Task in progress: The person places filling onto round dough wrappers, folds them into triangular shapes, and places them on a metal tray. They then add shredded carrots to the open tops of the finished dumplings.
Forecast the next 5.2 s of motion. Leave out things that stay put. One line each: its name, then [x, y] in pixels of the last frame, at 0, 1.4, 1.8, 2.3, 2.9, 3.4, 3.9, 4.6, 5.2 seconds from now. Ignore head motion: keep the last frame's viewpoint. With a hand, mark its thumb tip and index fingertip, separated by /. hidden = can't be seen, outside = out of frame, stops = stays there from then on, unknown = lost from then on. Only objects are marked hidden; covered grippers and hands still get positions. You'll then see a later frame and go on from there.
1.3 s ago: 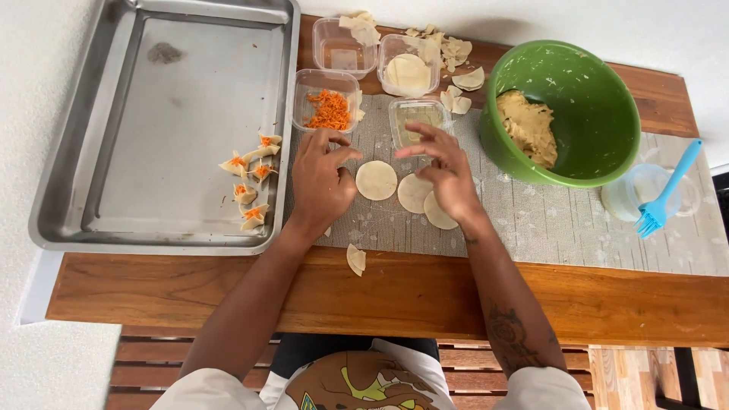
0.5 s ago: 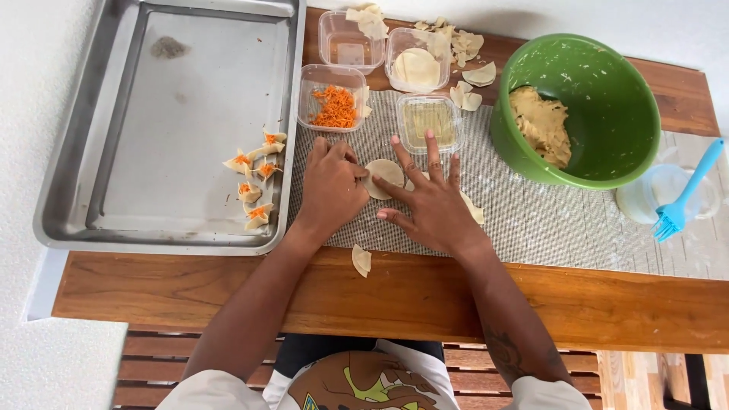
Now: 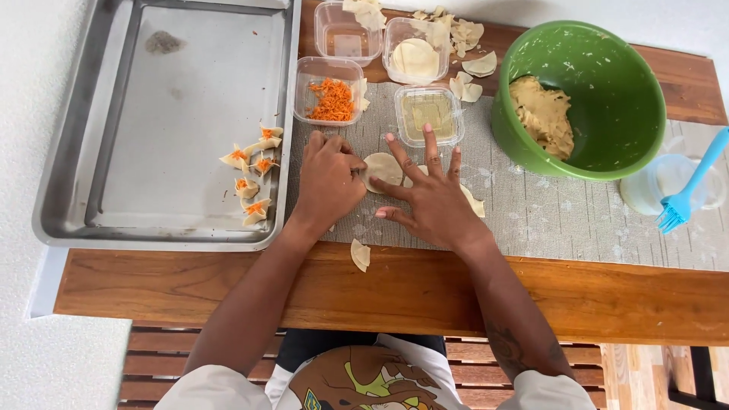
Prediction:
left hand: [353, 172]/[366, 170] [347, 173]/[367, 169] [347, 177]/[366, 173] [347, 174]/[366, 173] [357, 186]/[376, 166] [352, 189]/[375, 168] [349, 185]/[373, 166] [362, 175]/[377, 151] [363, 184]/[382, 171]
right hand: [370, 212]/[373, 183] [367, 198]/[371, 162] [370, 184]/[374, 152] [378, 196]/[395, 161] [377, 212]/[398, 180] [376, 213]/[397, 178] [366, 218]/[373, 187] [530, 51]/[533, 57] [513, 130]/[519, 112]

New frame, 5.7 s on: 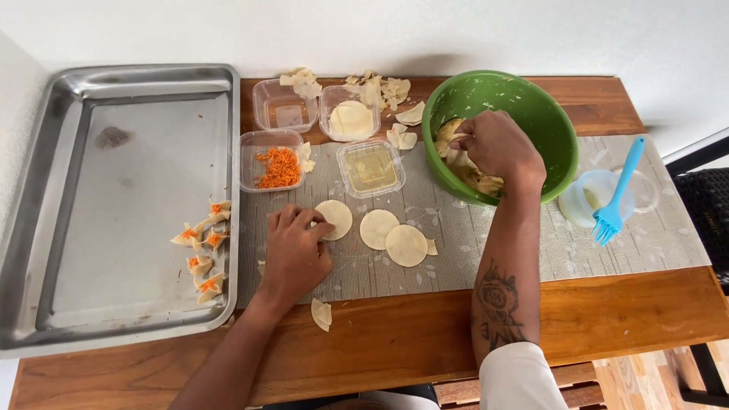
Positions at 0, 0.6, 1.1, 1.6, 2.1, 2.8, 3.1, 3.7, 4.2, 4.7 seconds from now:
small lump of pale filling: [458, 139] [476, 106] [427, 118] [311, 197] [325, 215] [325, 209] [329, 213] stops
left hand: [316, 244]/[332, 232] [317, 246]/[334, 235] [313, 239]/[333, 221] [298, 201]/[307, 190] [323, 210]/[323, 202] [330, 212]/[332, 204] [335, 216]/[329, 203] [332, 218]/[330, 207] [327, 216]/[328, 204] [327, 213]/[327, 204]
right hand: [461, 145]/[456, 149] [469, 113]/[469, 112] [420, 128]/[419, 113] [317, 202]/[307, 193] [334, 215]/[324, 203] [331, 221]/[327, 208] [334, 221]/[331, 207] [337, 222]/[336, 211] [339, 216]/[337, 211] [332, 222]/[333, 206]

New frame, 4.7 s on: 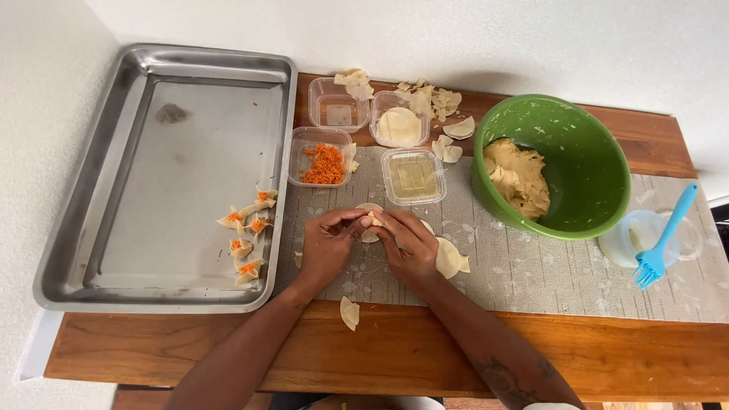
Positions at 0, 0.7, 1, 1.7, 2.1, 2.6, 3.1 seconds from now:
small lump of pale filling: [374, 219] [384, 209] [409, 206] [384, 213] [374, 216] [370, 214] [376, 221]
round dough wrapper: [369, 224] [369, 224] [369, 221] [368, 209] stops
left hand: [370, 217]/[371, 208] [374, 212]/[379, 199] [382, 235]/[373, 223] [375, 220]/[378, 209] [369, 219]/[368, 208] [366, 214]/[372, 203] [370, 222]/[373, 204]
right hand: [373, 226]/[378, 212] [383, 213]/[388, 202] [406, 210]/[410, 199] [378, 219]/[386, 209] [376, 222]/[376, 209] stops

